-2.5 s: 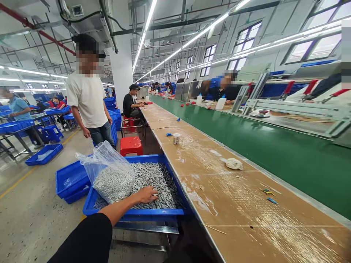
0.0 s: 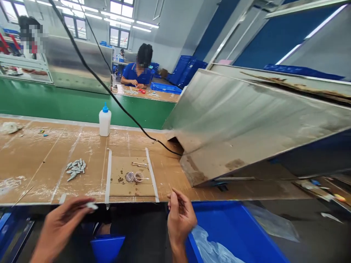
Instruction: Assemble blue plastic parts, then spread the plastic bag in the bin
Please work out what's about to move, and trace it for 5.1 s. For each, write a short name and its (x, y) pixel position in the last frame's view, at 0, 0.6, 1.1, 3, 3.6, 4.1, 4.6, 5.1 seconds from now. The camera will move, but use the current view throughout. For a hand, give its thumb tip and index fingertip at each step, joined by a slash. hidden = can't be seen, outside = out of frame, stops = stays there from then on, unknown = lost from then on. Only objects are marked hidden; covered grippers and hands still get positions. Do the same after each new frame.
small light-grey plastic piece: (92, 206) (126, 208) (126, 208) hidden hidden (89, 172) stops
blue plastic part: hidden hidden hidden hidden hidden (139, 207) (118, 201) (118, 190)
left hand: (95, 210)/(97, 201) (122, 209)/(125, 202) (125, 210)/(126, 204) unknown
right hand: (171, 192)/(169, 188) (132, 212)/(130, 208) (131, 212)/(129, 210) (254, 176)/(249, 172) (260, 162)/(257, 162) (142, 212)/(140, 205) (146, 188)/(148, 181) (142, 177)/(141, 175)

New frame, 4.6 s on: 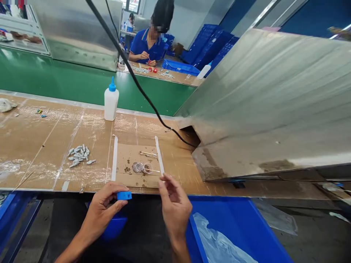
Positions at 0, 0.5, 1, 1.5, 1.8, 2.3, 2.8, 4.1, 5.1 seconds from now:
small light-grey plastic piece: (91, 161) (91, 161) (91, 161) (91, 161) (91, 161) (91, 161) (87, 164) (165, 161) (152, 177)
blue plastic part: (124, 196) (125, 183) (126, 180) (125, 179) (124, 178) (122, 183) (75, 198) (102, 190) (114, 190)
left hand: (126, 199)/(129, 191) (124, 186)/(129, 178) (125, 183)/(130, 177) (125, 182)/(128, 176) (124, 181)/(128, 176) (122, 186)/(124, 180) (77, 199)/(81, 194) (102, 192)/(103, 188) (114, 191)/(117, 189)
right hand: (156, 183)/(159, 174) (151, 169)/(150, 167) (157, 168)/(157, 166) (157, 168)/(156, 166) (157, 169)/(156, 166) (159, 171)/(162, 166) (88, 166)/(84, 163) (163, 161)/(164, 157) (154, 179)/(156, 170)

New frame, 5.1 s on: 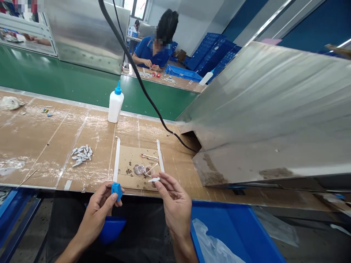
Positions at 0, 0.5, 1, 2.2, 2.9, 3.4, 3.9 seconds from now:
small light-grey plastic piece: (154, 180) (148, 192) (125, 206) (145, 225) (130, 222) (137, 226) (158, 234)
blue plastic part: (117, 191) (121, 197) (116, 206) (139, 223) (123, 220) (129, 223) hidden
left hand: (117, 191)/(120, 189) (123, 198)/(127, 191) (116, 209)/(122, 200) unknown
right hand: (156, 181)/(158, 173) (145, 191)/(149, 184) (130, 215)/(125, 211) (150, 236)/(141, 225) (138, 227)/(132, 224) (144, 231)/(141, 226) (163, 241)/(160, 227)

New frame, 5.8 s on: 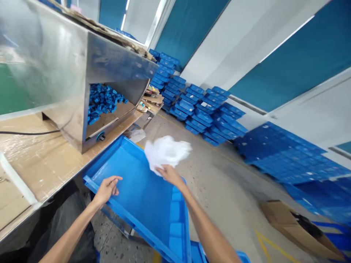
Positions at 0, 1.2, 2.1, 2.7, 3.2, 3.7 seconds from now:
translucent white plastic bag: hidden (153, 166) (133, 185) (136, 181) stops
left hand: (120, 177)/(123, 179) (123, 158)/(123, 158) (115, 186)/(114, 180) (109, 183)/(106, 181) (125, 190)/(124, 184) (125, 193)/(126, 188)

